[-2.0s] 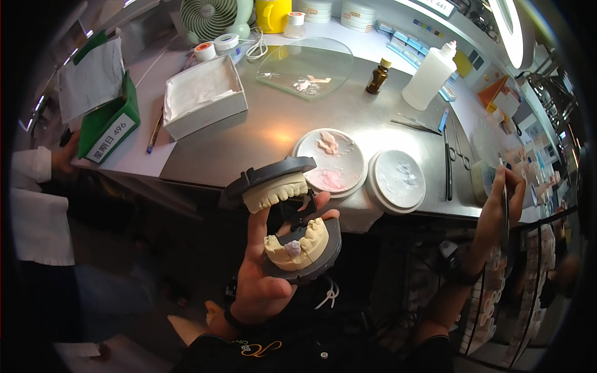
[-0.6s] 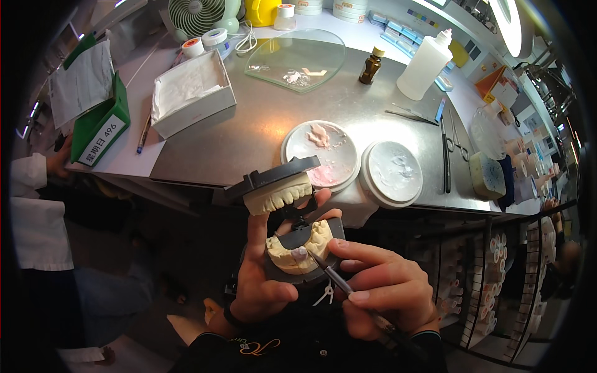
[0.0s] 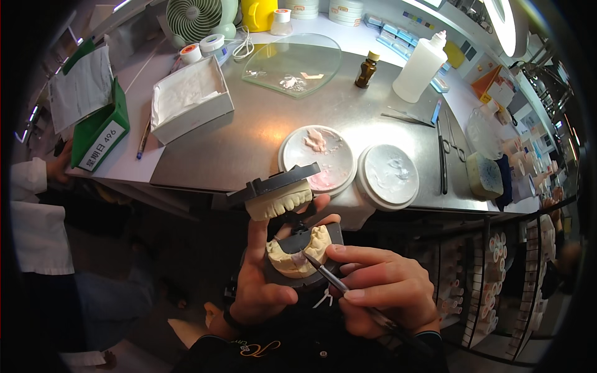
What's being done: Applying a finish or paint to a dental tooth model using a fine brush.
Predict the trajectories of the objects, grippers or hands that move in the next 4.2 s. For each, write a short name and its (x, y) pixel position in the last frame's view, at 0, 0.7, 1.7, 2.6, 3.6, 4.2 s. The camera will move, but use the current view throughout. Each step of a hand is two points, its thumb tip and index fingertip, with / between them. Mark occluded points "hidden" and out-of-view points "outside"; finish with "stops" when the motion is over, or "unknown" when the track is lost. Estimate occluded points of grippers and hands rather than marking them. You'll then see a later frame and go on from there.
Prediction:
dental model on grey articulator: (293, 229) (285, 227) (282, 224) (283, 225) (307, 238) (332, 239)
fine black-handled brush: (353, 297) (346, 300) (336, 299) (344, 299) (405, 253) (408, 251)
white paper tissue: (352, 212) (352, 212) (352, 212) (352, 212) (360, 236) (315, 204)
left hand: (295, 299)/(274, 182) (304, 298)/(261, 181) (298, 293)/(260, 180) (296, 296)/(258, 182) (321, 283)/(297, 233) (324, 278)/(336, 256)
right hand: (336, 295)/(356, 293) (328, 307)/(346, 289) (327, 309)/(337, 291) (331, 310)/(349, 293) (369, 254)/(358, 278) (373, 259)/(355, 275)

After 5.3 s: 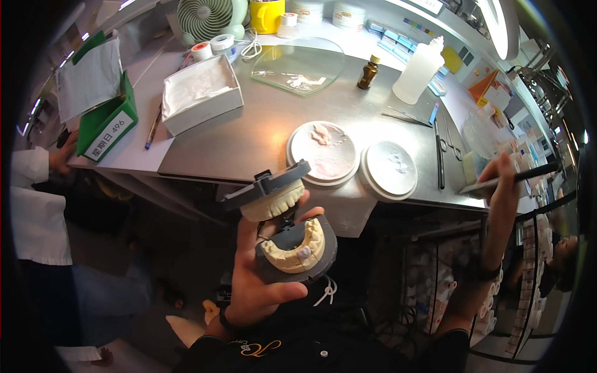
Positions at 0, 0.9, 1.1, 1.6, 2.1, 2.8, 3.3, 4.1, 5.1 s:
dental model on grey articulator: (285, 225) (314, 225) (311, 223) (306, 223) (307, 223) (304, 222) (298, 217) (306, 213) (305, 214)
fine black-handled brush: (508, 179) (444, 190) (439, 186) (438, 191) (366, 285) (356, 290) (497, 185) (357, 279) (356, 278)
left hand: (311, 296)/(264, 181) (325, 292)/(292, 182) (322, 289)/(286, 184) (316, 284)/(282, 183) (322, 280)/(292, 189) (321, 279)/(292, 190) (306, 272)/(284, 186) (317, 264)/(293, 187) (322, 266)/(289, 187)
right hand: (503, 154)/(486, 183) (429, 178)/(425, 184) (423, 176)/(420, 181) (433, 181)/(427, 187) (347, 303)/(364, 282) (336, 300)/(349, 284) (498, 165)/(497, 175) (335, 287)/(351, 269) (337, 284)/(352, 268)

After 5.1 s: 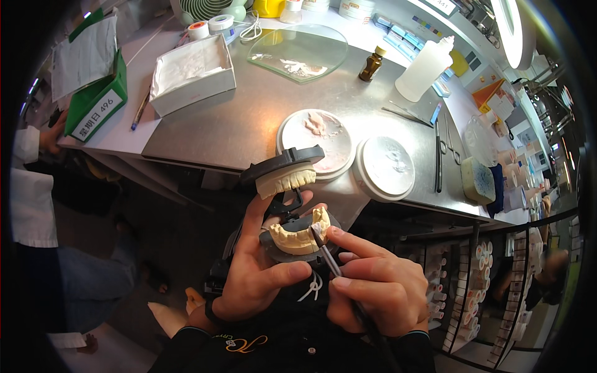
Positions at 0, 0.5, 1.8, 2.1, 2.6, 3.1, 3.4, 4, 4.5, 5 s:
dental model on grey articulator: (293, 209) (290, 206) (287, 205) (285, 203) (276, 207) (291, 211) (291, 209) (289, 209) (290, 209) (287, 205)
fine black-handled brush: (343, 283) (335, 283) (331, 282) (331, 281) (511, 173) (440, 202) (436, 198) (429, 227) (344, 283) (419, 279)
left hand: (307, 269)/(278, 178) (309, 266)/(275, 178) (305, 263)/(274, 178) (303, 262)/(274, 175) (282, 271)/(266, 173) (295, 280)/(272, 173) (297, 277)/(272, 172) (297, 274)/(271, 171) (304, 278)/(277, 172) (299, 272)/(272, 170)
right hand: (323, 287)/(340, 273) (321, 285)/(334, 275) (323, 284)/(333, 278) (328, 289)/(336, 283) (492, 152)/(493, 160) (427, 191)/(427, 193) (424, 185)/(421, 192) (430, 232)/(422, 223) (323, 297)/(344, 277) (390, 295)/(418, 280)

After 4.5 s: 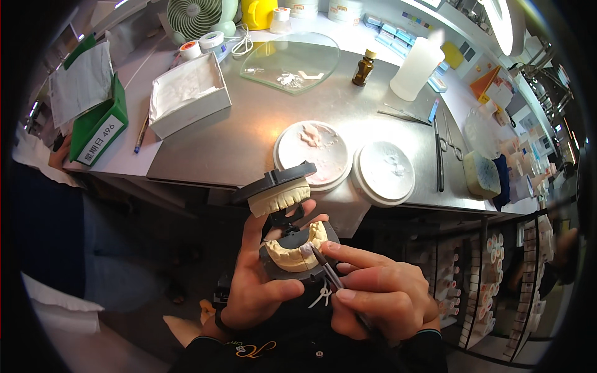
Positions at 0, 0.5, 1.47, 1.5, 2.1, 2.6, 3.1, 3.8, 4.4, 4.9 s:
dental model on grey articulator: (289, 222) (286, 218) (284, 218) (283, 218) (280, 218) stops
fine black-handled brush: (343, 292) (418, 285) (341, 288) (339, 288) (334, 290) (332, 292) (338, 291) (334, 292) (331, 295) (334, 298)
right hand: (324, 305)/(342, 286) (389, 301)/(416, 286) (317, 301)/(334, 281) (317, 300)/(333, 279) (314, 296)/(329, 279) (317, 300)/(329, 284) (317, 298)/(334, 282) (316, 297)/(332, 281) (317, 298)/(329, 286) (318, 298)/(327, 289)

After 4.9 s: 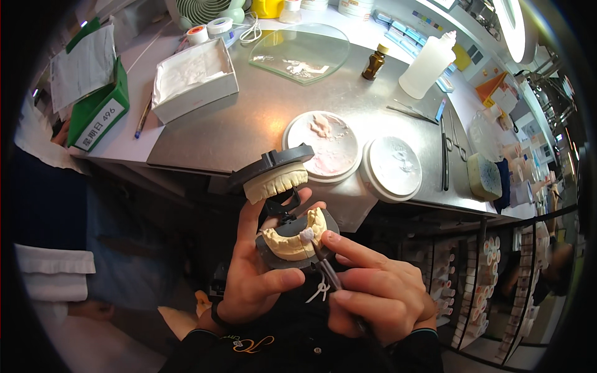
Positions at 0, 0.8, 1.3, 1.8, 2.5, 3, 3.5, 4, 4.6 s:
dental model on grey articulator: (285, 208) (287, 210) (284, 209) (280, 212) (319, 223) (335, 227) (296, 220) (310, 222) (312, 219)
fine black-handled brush: (342, 294) (341, 287) (341, 287) (420, 246) (418, 244) (429, 245) (487, 237) (413, 284) (365, 297)
white paper tissue: (349, 205) (349, 205) (349, 205) (349, 205) (376, 227) (322, 190) (351, 205) stops
left hand: (308, 277)/(272, 175) (309, 278)/(272, 174) (305, 277)/(270, 176) (303, 280)/(258, 179) (322, 267)/(312, 214) (323, 267)/(335, 240) (330, 290)/(281, 190) (323, 293)/(299, 189) (325, 283)/(296, 184)
right hand: (325, 294)/(336, 284) (327, 291)/(341, 279) (327, 294)/(342, 279) (387, 224)/(385, 224) (377, 247)/(354, 259) (384, 252)/(353, 254) (485, 205)/(460, 221) (410, 299)/(417, 281) (345, 293)/(363, 287)

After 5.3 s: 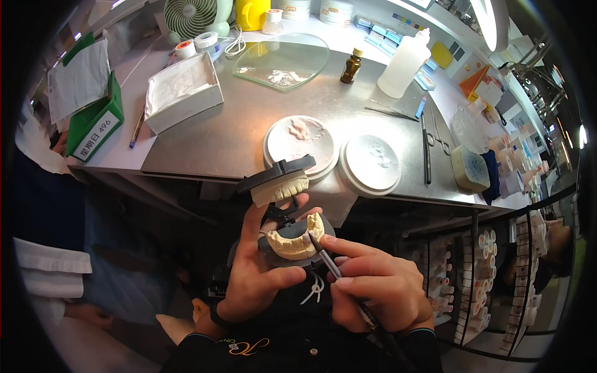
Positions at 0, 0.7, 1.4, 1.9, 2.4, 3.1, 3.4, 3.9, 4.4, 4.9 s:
dental model on grey articulator: (289, 213) (283, 213) (294, 222) (302, 229) (319, 243) (320, 242) (321, 242) (288, 220) (311, 220) (325, 220)
fine black-handled brush: (345, 284) (344, 291) (346, 283) (405, 240) (405, 248) (406, 244) (402, 241) (401, 229) (407, 227) (415, 229)
white paper tissue: (332, 201) (332, 201) (332, 201) (332, 201) (332, 201) (332, 201) (332, 201) (332, 201) (293, 188) (306, 187)
right hand: (324, 282)/(339, 274) (320, 288)/(338, 278) (325, 280)/(340, 268) (404, 254)/(398, 240) (392, 255)/(394, 246) (386, 250)/(391, 241) (379, 253)/(388, 241) (367, 221)/(356, 213) (366, 241)/(339, 246) (373, 242)/(343, 243)

